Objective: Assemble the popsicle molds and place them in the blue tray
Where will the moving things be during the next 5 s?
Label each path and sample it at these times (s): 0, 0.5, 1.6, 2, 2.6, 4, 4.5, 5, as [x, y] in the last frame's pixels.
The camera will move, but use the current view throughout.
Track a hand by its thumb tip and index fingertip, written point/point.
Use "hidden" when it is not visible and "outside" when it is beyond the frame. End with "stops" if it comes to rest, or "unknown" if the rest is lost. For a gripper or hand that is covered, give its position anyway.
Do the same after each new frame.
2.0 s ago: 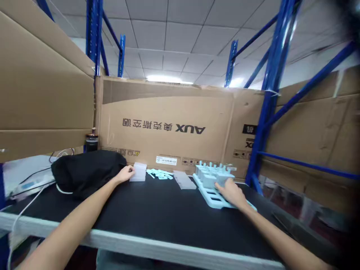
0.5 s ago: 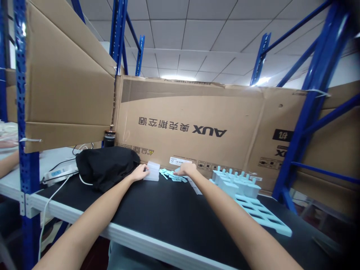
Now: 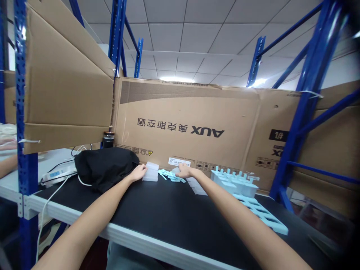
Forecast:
translucent popsicle mold: [177, 171] [153, 168] stops
translucent popsicle mold: hidden [226, 189] [226, 189] [226, 189] [224, 188] [222, 177] [181, 168] [172, 168]
blue popsicle stick lid: hidden hidden hidden hidden [226, 181] [225, 170] [175, 170] [160, 179]
right hand: [175, 175]/[178, 167] [151, 174]/[151, 168] [227, 173]/[229, 172] unknown

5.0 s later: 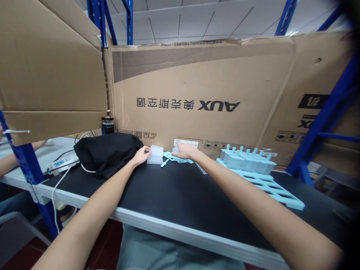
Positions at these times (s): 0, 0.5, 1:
translucent popsicle mold: [177, 149] [172, 156] [154, 154]
right hand: [171, 155]/[178, 148] [169, 161]/[174, 155] [155, 161]/[154, 148]

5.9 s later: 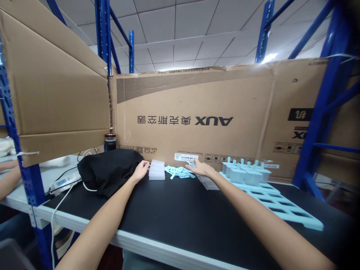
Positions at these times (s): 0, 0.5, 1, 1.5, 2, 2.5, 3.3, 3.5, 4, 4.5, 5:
translucent popsicle mold: [196, 166] [190, 162] [182, 164] [200, 163] [200, 167] [200, 170] [200, 170] [200, 170] [203, 171] stops
blue popsicle stick lid: [190, 164] [186, 162] [173, 174] hidden hidden hidden hidden hidden hidden hidden hidden
right hand: [186, 166]/[194, 162] [185, 166]/[190, 161] [177, 167]/[183, 159] [199, 167]/[196, 158] [200, 172]/[197, 166] [201, 172]/[198, 167] [202, 173]/[198, 168] [202, 174]/[198, 168] [210, 179]/[204, 175] [212, 191]/[204, 180] [211, 191]/[207, 180]

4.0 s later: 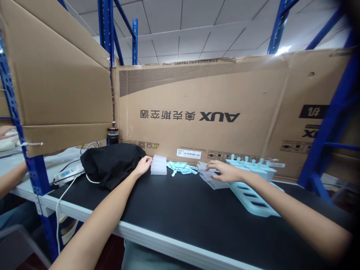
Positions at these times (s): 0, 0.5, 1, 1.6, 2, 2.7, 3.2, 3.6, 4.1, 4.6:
translucent popsicle mold: hidden hidden hidden [262, 173] [258, 177] [221, 157] [190, 159] [190, 159] [213, 169] [212, 173]
blue popsicle stick lid: hidden hidden hidden [262, 165] [241, 159] [214, 151] [184, 159] hidden hidden hidden
left hand: [152, 159]/[153, 160] [152, 159]/[153, 160] [155, 161]/[154, 157] [161, 175]/[160, 165] [160, 174]/[160, 164] [161, 175]/[160, 163] [161, 176]/[160, 163] [160, 176]/[160, 162] [164, 171]/[167, 165] [182, 182]/[179, 180]
right hand: [213, 176]/[207, 171] [214, 187]/[206, 176] [214, 188]/[209, 176] [259, 170]/[263, 164] [248, 178]/[259, 186] [214, 160]/[215, 158] [182, 162]/[188, 158] [184, 160]/[190, 153] [213, 175]/[209, 165] [211, 177]/[207, 170]

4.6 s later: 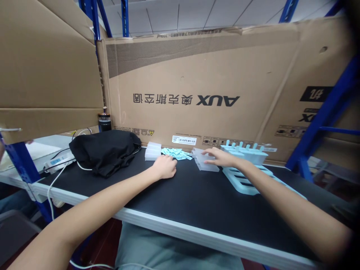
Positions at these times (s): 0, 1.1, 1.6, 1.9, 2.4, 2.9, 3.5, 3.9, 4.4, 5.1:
left hand: [176, 167]/[173, 166] [197, 166]/[197, 163] [192, 163]/[190, 161] [194, 163]/[190, 160] [196, 164]/[192, 157] [197, 164]/[191, 157] [190, 169]/[187, 167] [190, 169]/[186, 166] stops
right hand: [205, 162]/[201, 155] [242, 147]/[245, 140] [227, 157]/[237, 156] [225, 158]/[236, 165] [225, 158]/[237, 164] [225, 158]/[238, 164] [225, 161]/[237, 166] [225, 160]/[237, 166] [226, 160]/[236, 164] [227, 155]/[237, 154]

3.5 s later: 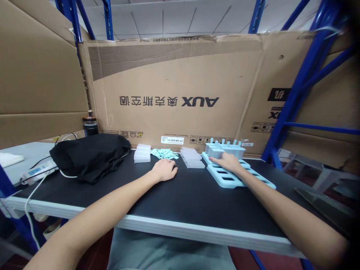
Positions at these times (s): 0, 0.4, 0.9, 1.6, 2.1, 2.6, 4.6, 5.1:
translucent popsicle mold: [217, 154] [216, 154] [217, 154] [217, 151] [185, 141] [167, 144] hidden hidden
blue popsicle stick lid: [217, 148] [217, 147] [217, 148] [217, 144] [181, 142] [163, 148] hidden hidden
right hand: [210, 158]/[220, 162] [210, 157]/[220, 162] [211, 157]/[220, 160] [211, 152]/[220, 151] [180, 145]/[186, 139] [163, 150]/[167, 143] [231, 154]/[244, 151] unknown

